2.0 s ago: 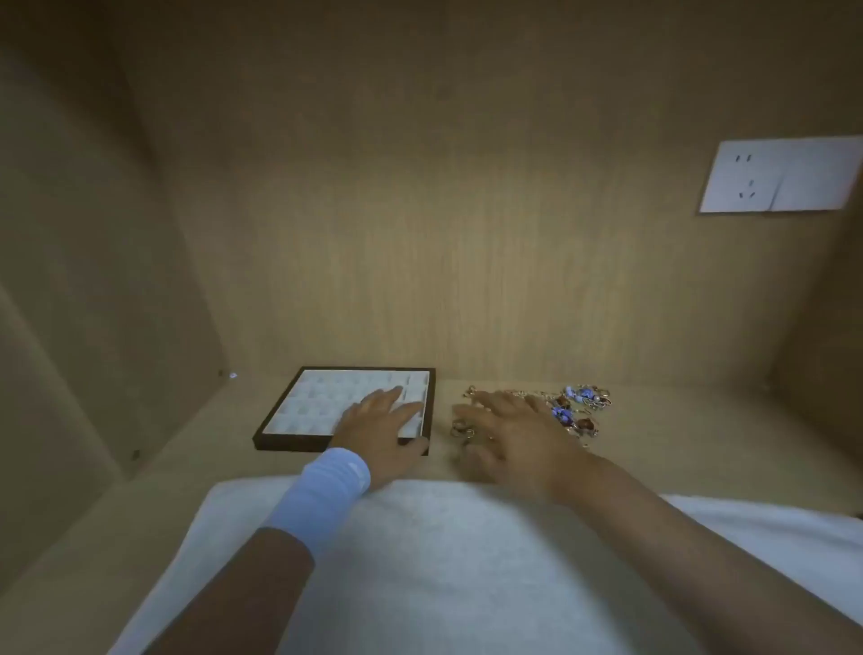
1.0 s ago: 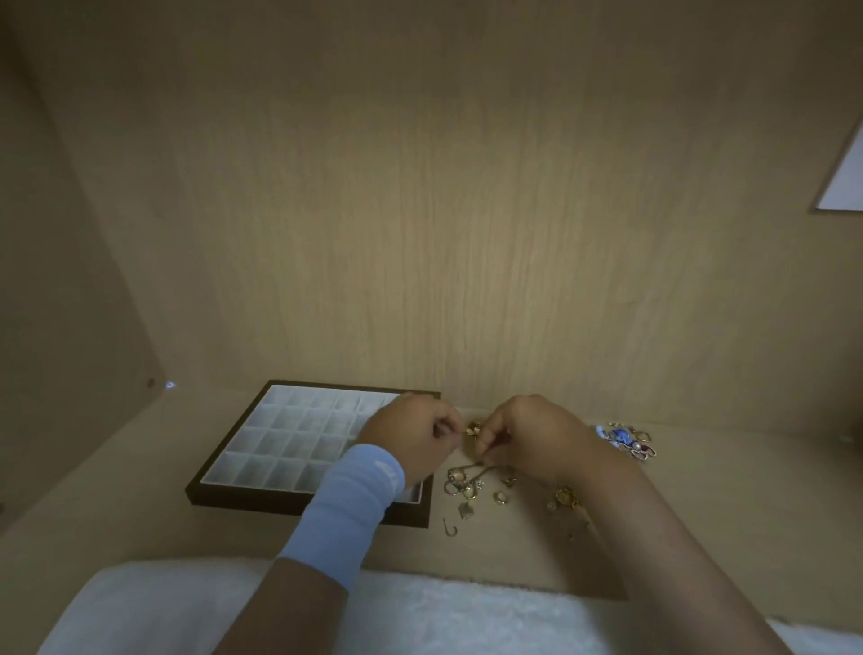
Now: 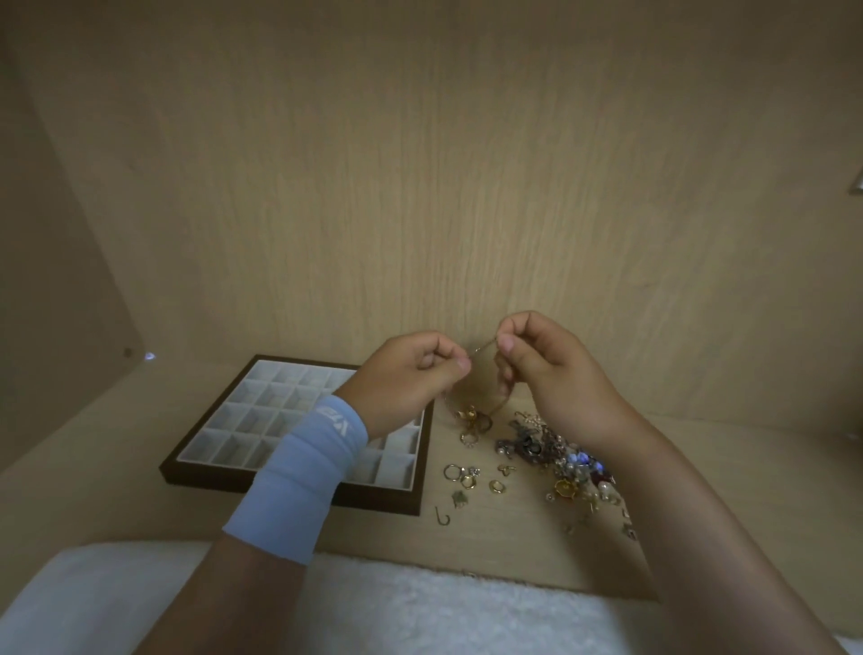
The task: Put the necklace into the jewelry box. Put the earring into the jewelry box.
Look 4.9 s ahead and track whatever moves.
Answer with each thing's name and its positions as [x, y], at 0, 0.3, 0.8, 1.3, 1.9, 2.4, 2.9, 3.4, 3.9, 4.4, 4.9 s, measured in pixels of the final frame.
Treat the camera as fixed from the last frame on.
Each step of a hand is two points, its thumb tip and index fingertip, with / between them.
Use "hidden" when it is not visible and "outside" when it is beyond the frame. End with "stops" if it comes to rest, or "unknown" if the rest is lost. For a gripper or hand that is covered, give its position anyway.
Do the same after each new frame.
thin silver chain necklace: [483, 392] [478, 394] [428, 333] [390, 352] [368, 424] [389, 466] [389, 478] [396, 483] hidden hidden hidden
left hand: [463, 363]/[469, 371] [441, 318]/[452, 326] [381, 247]/[401, 251] [389, 260]/[413, 264] [367, 344]/[390, 343] [387, 390]/[403, 383] [390, 447]/[397, 446] [399, 485]/[397, 469] [451, 426]/[461, 417] [449, 447]/[463, 443] [419, 446]/[430, 425]
right hand: [501, 339]/[496, 351] [502, 336]/[502, 325] [443, 378]/[414, 401] [396, 422]/[389, 447] [396, 452]/[387, 453] [392, 422]/[399, 442] [399, 467]/[393, 467] [401, 464]/[400, 467] [532, 413]/[521, 414] [479, 461]/[475, 460] [453, 470]/[450, 468]

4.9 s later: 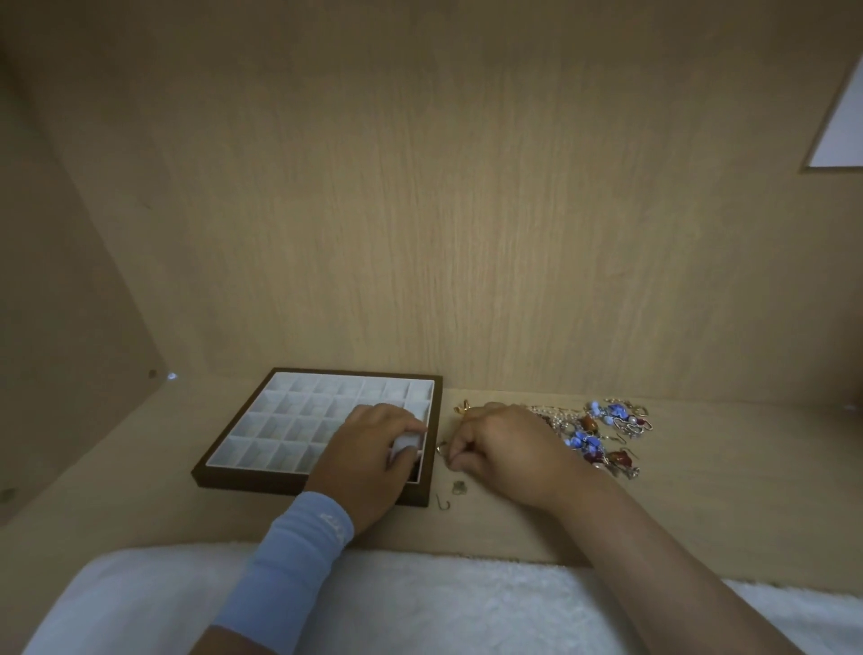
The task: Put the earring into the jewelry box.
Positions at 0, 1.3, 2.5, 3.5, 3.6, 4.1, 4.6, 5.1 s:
silver hoop earring: [442, 450] [223, 451] [229, 469] stops
pale gold hoop earring: hidden hidden hidden [408, 414] [396, 409] [273, 453] [265, 461] [257, 469]
left hand: [416, 439]/[426, 420] [201, 435]/[229, 427] [443, 451]/[446, 415] [397, 409]/[406, 406] [386, 408]/[394, 403] [234, 443]/[253, 415] [228, 441]/[251, 415] [373, 452]/[395, 426]
right hand: [449, 460]/[447, 459] [231, 444]/[229, 452] [447, 447]/[439, 439] [418, 411]/[404, 415] [404, 415]/[392, 417] [271, 459]/[278, 458] [249, 460]/[258, 471] [441, 438]/[443, 452]

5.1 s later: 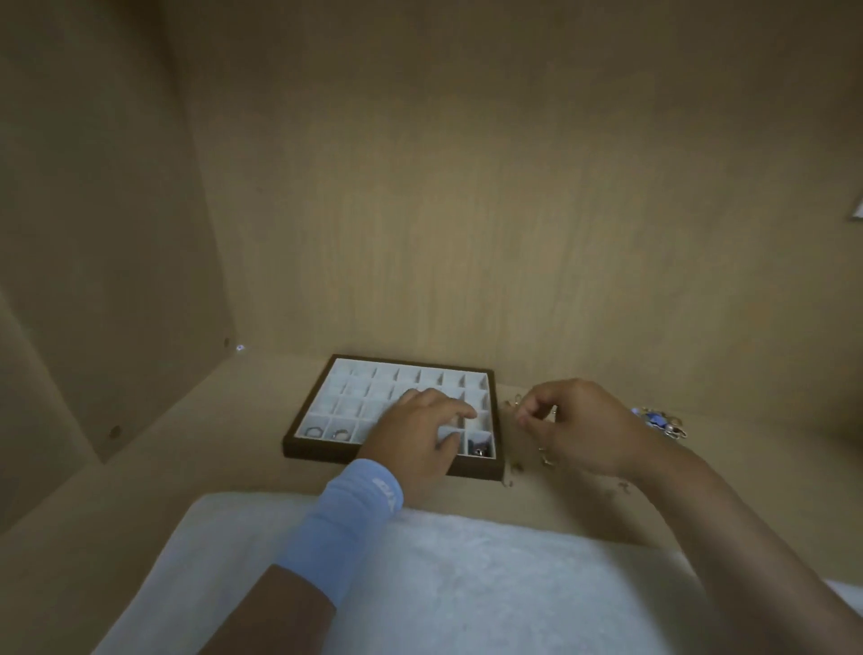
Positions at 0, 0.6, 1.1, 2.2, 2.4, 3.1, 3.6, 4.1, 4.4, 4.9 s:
thin hook earring: [507, 481] [507, 481] hidden [486, 406] [488, 409] [493, 421] [497, 430] stops
small thin earring: hidden hidden hidden hidden hidden hidden hidden [674, 450] [681, 437] [641, 409]
left hand: [457, 426]/[476, 406] [504, 434]/[515, 428] [501, 439]/[516, 440] [471, 401]/[480, 397] [467, 411]/[477, 395] [553, 426]/[568, 419] [656, 461]/[667, 441] [670, 442]/[672, 439] [676, 441]/[688, 428] [637, 414]/[646, 411]
right hand: [520, 420]/[523, 432] [522, 460]/[517, 454] [521, 467]/[520, 478] [499, 403]/[497, 413] [483, 410]/[484, 417] [667, 431]/[656, 435] [685, 450]/[665, 444] [679, 455]/[680, 461] [683, 443]/[680, 438] [643, 415]/[637, 416]

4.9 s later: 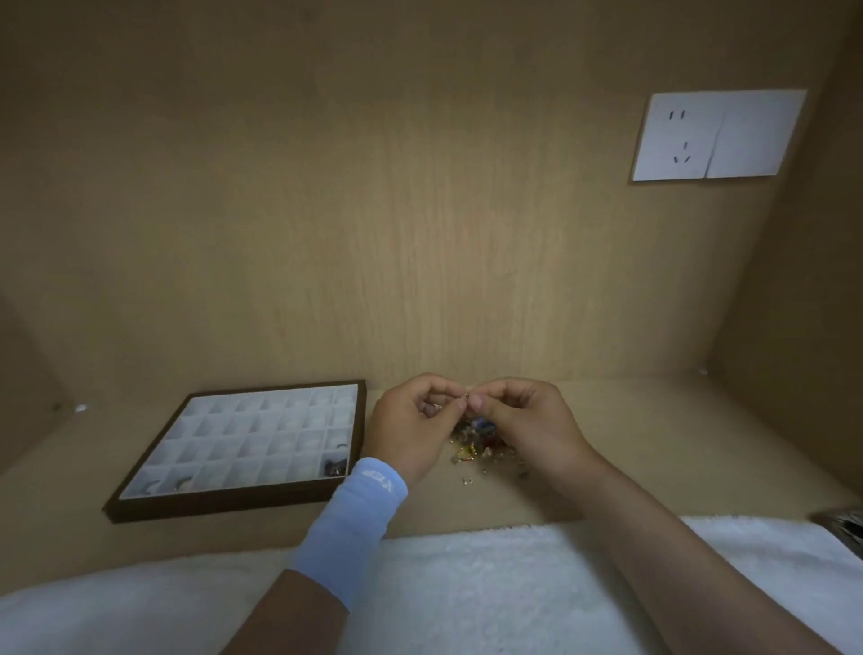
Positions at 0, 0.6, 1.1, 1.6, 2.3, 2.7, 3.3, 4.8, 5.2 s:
small thin earring: [467, 394] [336, 422] hidden hidden hidden hidden hidden hidden hidden
gold hoop earring: [410, 459] [410, 459] [410, 459] [411, 461] [356, 412] [314, 414] [292, 411] [226, 455] [205, 486]
left hand: [463, 401]/[466, 397] [322, 452]/[328, 424] [333, 450]/[337, 426] [390, 462]/[396, 439] [348, 418]/[347, 413] [306, 422]/[304, 417] [279, 417]/[282, 404] [189, 464]/[206, 433] [328, 444]/[348, 421]
right hand: [471, 399]/[467, 402] [331, 424]/[343, 435] [390, 403]/[380, 409] [410, 469]/[400, 457] [357, 412]/[354, 412] [312, 416]/[313, 410] [286, 431]/[283, 404] [223, 451]/[217, 460] [411, 428]/[394, 424]

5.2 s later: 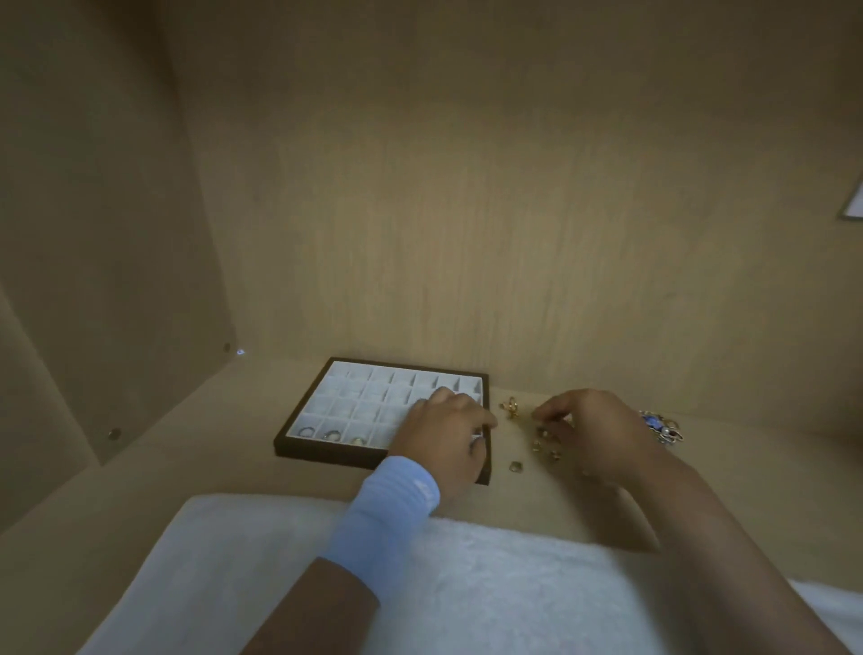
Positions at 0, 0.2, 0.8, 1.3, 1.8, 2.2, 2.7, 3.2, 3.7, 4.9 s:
gold hoop earring: [537, 447] [537, 447] [526, 421] [504, 401] [417, 409] [374, 419] [358, 438] hidden hidden hidden
ornate gold earring: [510, 406] [510, 406] [510, 406] [510, 406] [510, 406] [510, 406] [510, 406] [510, 406] [510, 406] [415, 387]
left hand: [481, 427]/[498, 411] [525, 448]/[530, 433] [520, 430]/[528, 410] [504, 413]/[502, 403] [395, 402]/[405, 385] [361, 422]/[379, 420] [325, 413]/[346, 400] [355, 420]/[372, 394] [480, 413]/[492, 390] [412, 394]/[413, 385]
right hand: [552, 431]/[533, 423] [550, 439]/[533, 435] [530, 426]/[521, 424] [503, 403]/[503, 400] [419, 405]/[419, 405] [387, 401]/[378, 416] [356, 424]/[352, 429] [380, 409]/[362, 412] [519, 403]/[505, 379] [432, 388]/[423, 389]

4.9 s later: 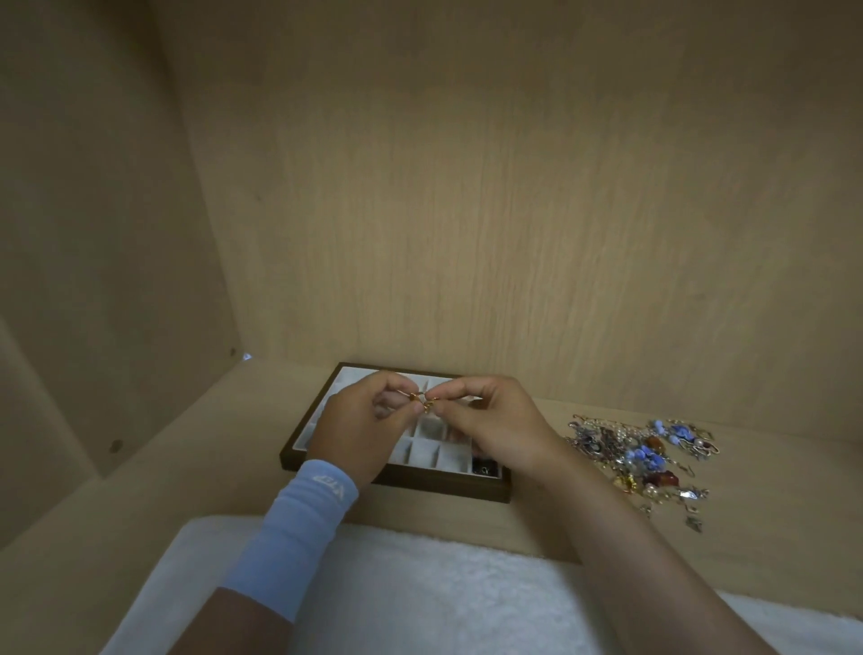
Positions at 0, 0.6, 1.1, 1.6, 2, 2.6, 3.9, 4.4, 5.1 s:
ornate gold earring: [421, 398] [334, 415] [321, 418] [322, 419] [322, 420] [322, 420] [322, 420] hidden hidden
small square earring: [532, 481] [532, 481] [532, 481] [532, 481] [532, 481] [528, 459] [450, 410] [422, 430] [387, 454]
left hand: [418, 405]/[418, 397] [297, 407]/[313, 394] [297, 421]/[317, 410] [311, 404]/[324, 391] [462, 441]/[477, 428] [518, 457]/[524, 441] [448, 411]/[448, 401] [371, 434]/[394, 423] [363, 407]/[392, 395]
right hand: [439, 400]/[430, 400] [343, 417]/[343, 417] [326, 409]/[325, 418] [366, 392]/[346, 385] [534, 447]/[521, 450] [529, 459]/[526, 462] [450, 409]/[451, 422] [410, 433]/[412, 440] [425, 412]/[420, 413]

